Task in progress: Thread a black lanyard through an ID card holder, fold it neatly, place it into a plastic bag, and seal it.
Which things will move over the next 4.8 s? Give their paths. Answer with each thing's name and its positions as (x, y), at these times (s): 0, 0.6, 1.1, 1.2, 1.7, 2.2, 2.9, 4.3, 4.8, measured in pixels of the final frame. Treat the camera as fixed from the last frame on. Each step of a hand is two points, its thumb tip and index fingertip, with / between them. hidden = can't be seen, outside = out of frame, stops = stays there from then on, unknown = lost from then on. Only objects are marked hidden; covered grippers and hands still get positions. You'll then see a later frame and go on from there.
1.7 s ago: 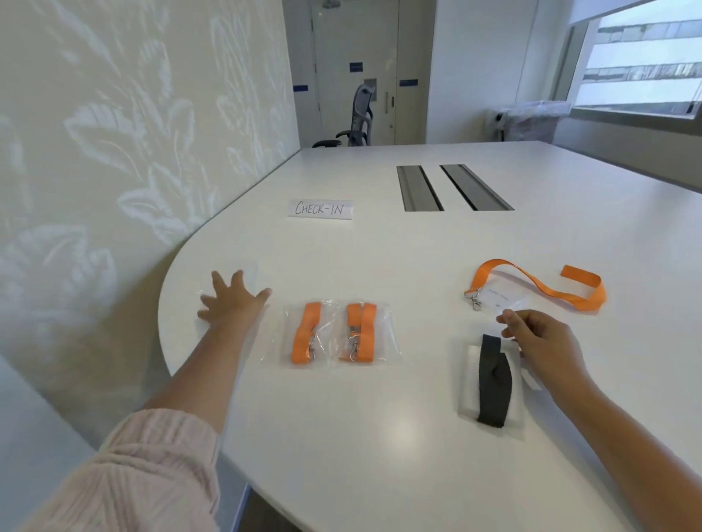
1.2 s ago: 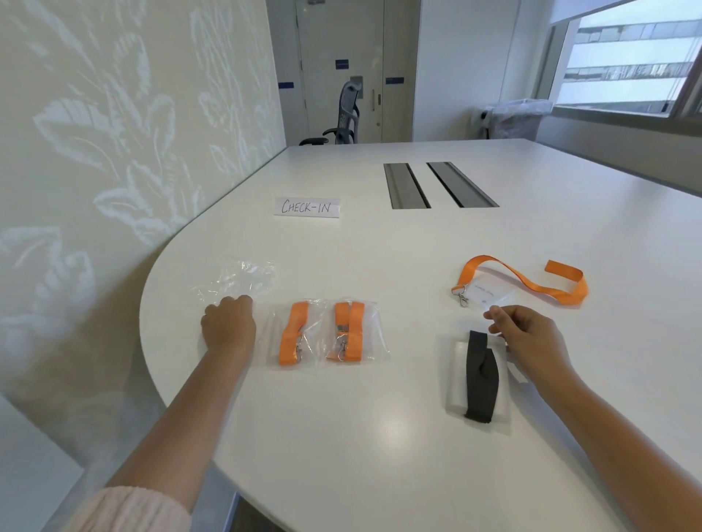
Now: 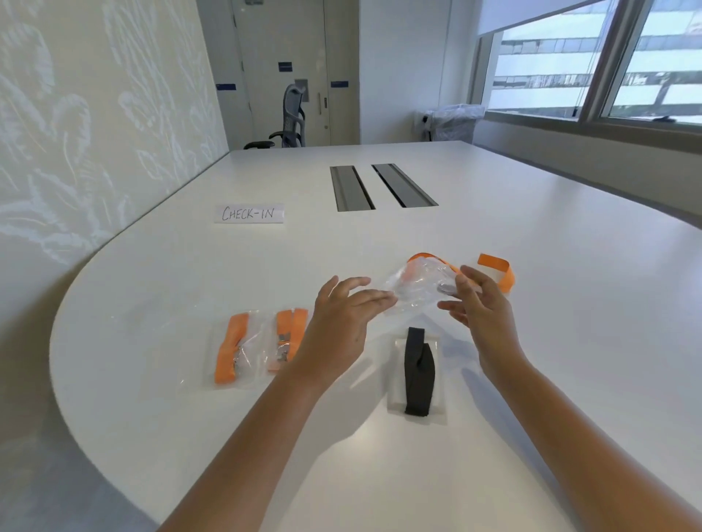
clear plastic zip bag: (420, 284) (384, 274) (360, 273) (361, 276) (394, 285) (387, 306) (397, 302) (389, 313) (384, 304)
left hand: (350, 311)/(391, 293) (360, 302)/(363, 284) (359, 296)/(352, 314) (357, 297)/(347, 318) (405, 331)/(369, 262) (420, 348)/(370, 264) (413, 332)/(353, 252) (421, 352)/(388, 259) (420, 339)/(381, 257)
right hand: (462, 273)/(459, 268) (423, 296)/(415, 282) (391, 322)/(382, 298) (393, 319)/(386, 293) (417, 292)/(412, 299) (391, 326)/(392, 327) (433, 284)/(430, 299) (403, 318)/(379, 287) (433, 314)/(435, 323)

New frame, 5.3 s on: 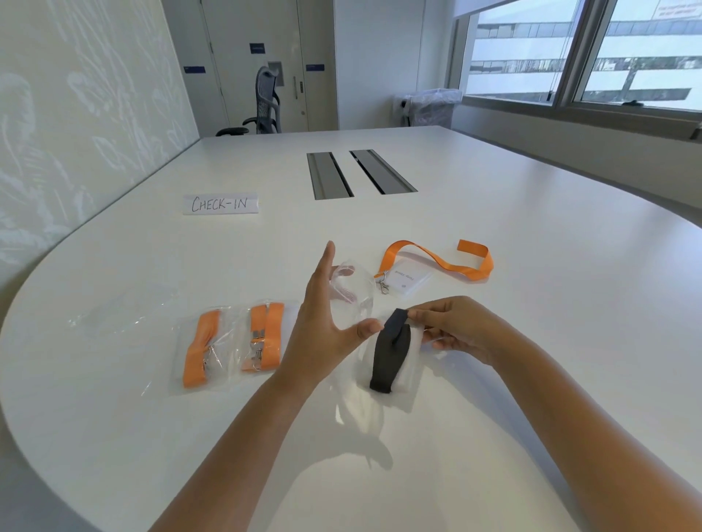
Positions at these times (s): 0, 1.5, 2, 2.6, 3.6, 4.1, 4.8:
clear plastic zip bag: (349, 298) (362, 312) (365, 319) (369, 322) (366, 362) (360, 370) (356, 362)
black lanyard with card holder: (391, 351) (383, 299) (368, 316) (362, 314) (365, 350) (357, 359) (353, 353)
left hand: (387, 323)/(336, 244) (402, 333)/(347, 258) (403, 332)/(340, 255) (404, 331)/(355, 255) (351, 297)/(343, 334) (353, 301)/(361, 320) (340, 294)/(347, 307)
right hand: (409, 312)/(407, 314) (410, 284)/(408, 269) (384, 302)/(379, 307) (374, 312)/(369, 311) (386, 295)/(385, 301) (376, 304)/(375, 308) (382, 296)/(382, 317)

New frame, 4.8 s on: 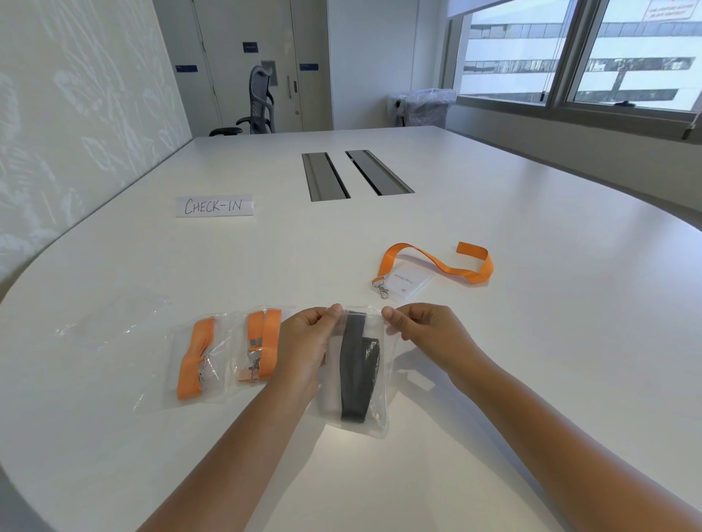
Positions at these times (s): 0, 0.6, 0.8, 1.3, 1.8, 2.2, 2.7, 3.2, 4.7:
clear plastic zip bag: (358, 371) (359, 373) (355, 365) (366, 361) (370, 369) (364, 377) (370, 379) (371, 370) (376, 364)
black lanyard with card holder: (358, 367) (359, 367) (354, 361) (364, 360) (367, 361) (362, 372) (370, 371) (372, 366) (377, 359)
left hand: (340, 301)/(347, 314) (335, 300)/(341, 321) (328, 298)/(333, 321) (335, 297)/(332, 330) (348, 303)/(356, 321) (351, 308)/(352, 323) (352, 307)/(359, 320) (340, 303)/(345, 318) (341, 313)/(346, 313)
right hand: (384, 302)/(384, 325) (389, 298)/(392, 328) (389, 299)/(389, 325) (389, 303)/(392, 322) (389, 299)/(386, 315) (376, 313)/(383, 339) (380, 309)/(386, 331) (386, 303)/(399, 330) (389, 299)/(399, 324)

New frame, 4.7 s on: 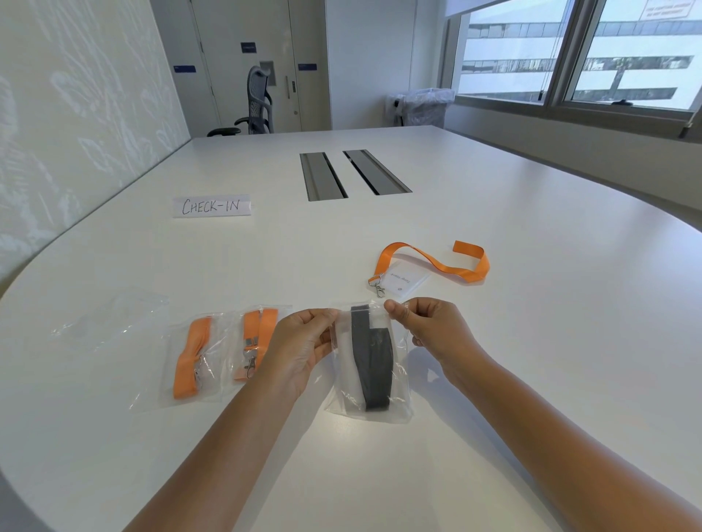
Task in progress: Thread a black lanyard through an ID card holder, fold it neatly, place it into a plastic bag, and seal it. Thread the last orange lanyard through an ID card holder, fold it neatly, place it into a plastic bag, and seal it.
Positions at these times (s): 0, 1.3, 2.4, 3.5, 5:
clear plastic zip bag: (371, 362) (362, 372) (328, 318) (226, 291) (232, 290)
black lanyard with card holder: (372, 358) (362, 369) (327, 312) (226, 287) (230, 288)
clear plastic zip bag: (111, 318) (111, 318) (111, 318) (111, 318) (351, 322)
left hand: (336, 311)/(341, 312) (355, 313)/(364, 322) (292, 286)/(287, 276) (186, 280)/(181, 269) (376, 326)/(340, 284)
right hand: (384, 298)/(394, 322) (373, 310)/(372, 326) (347, 286)/(342, 300) (247, 286)/(267, 270) (401, 305)/(410, 292)

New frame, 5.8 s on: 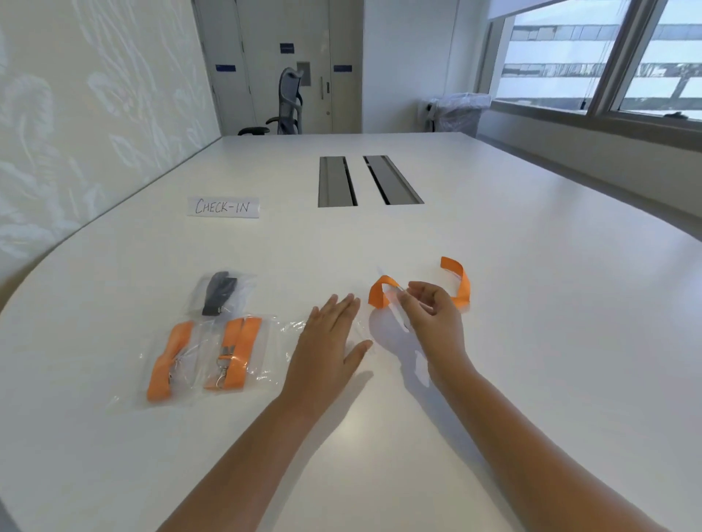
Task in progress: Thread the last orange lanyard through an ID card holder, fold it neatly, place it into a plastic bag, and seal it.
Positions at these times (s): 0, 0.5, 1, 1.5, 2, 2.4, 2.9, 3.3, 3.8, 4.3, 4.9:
orange lanyard with card holder: (404, 294) (395, 296) (392, 300) (371, 305) (347, 288) (354, 293) (368, 309) (362, 307) (373, 335) (375, 346) (353, 327)
clear plastic zip bag: (302, 346) (335, 350) stops
left hand: (366, 334)/(356, 294) (377, 340)/(380, 303) (372, 329)/(378, 299) (343, 310)/(347, 307) (308, 291)/(321, 290) (313, 284)/(326, 288) (335, 292)/(348, 299) (313, 295)/(323, 290) (340, 307)/(340, 287) (349, 309)/(349, 292) (315, 294)/(319, 301)
right hand: (400, 289)/(410, 283) (409, 279)/(396, 283) (405, 288)/(391, 291) (388, 291)/(378, 288) (408, 286)/(416, 277) (402, 295)/(387, 311) (396, 296)/(390, 316) (430, 288)/(419, 282) (363, 303)/(360, 325) (357, 314)/(358, 323) (353, 339)/(352, 348)

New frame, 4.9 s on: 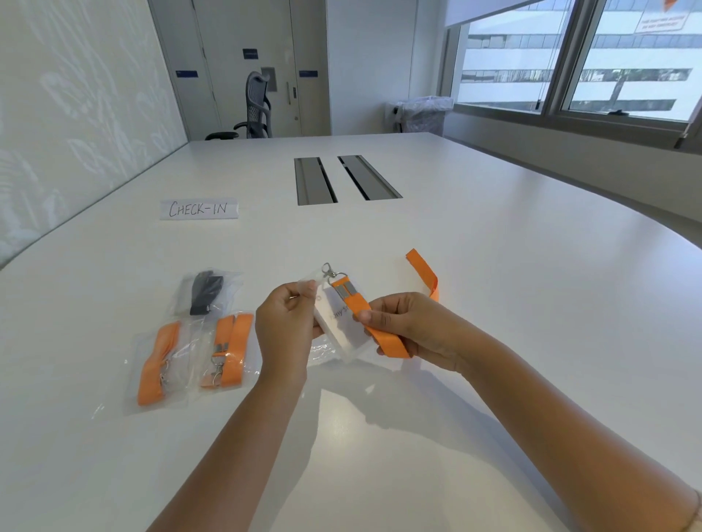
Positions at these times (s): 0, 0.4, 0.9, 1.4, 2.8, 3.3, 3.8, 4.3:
orange lanyard with card holder: (351, 313) (337, 311) (359, 322) (375, 358) (344, 331) (316, 321) (297, 303) (304, 301)
left hand: (310, 282)/(315, 288) (288, 280)/(298, 287) (327, 278)/(339, 293) (385, 312)/(389, 337) (332, 282)/(322, 300) (278, 271)/(288, 300) (252, 269)/(268, 289) (259, 257)/(282, 269)
right hand: (355, 321)/(355, 330) (351, 343)/(355, 347) (380, 321)/(363, 331) (409, 290)/(393, 278) (379, 291)/(377, 267) (339, 385)/(329, 368) (325, 357)/(319, 344) (326, 358)/(313, 358)

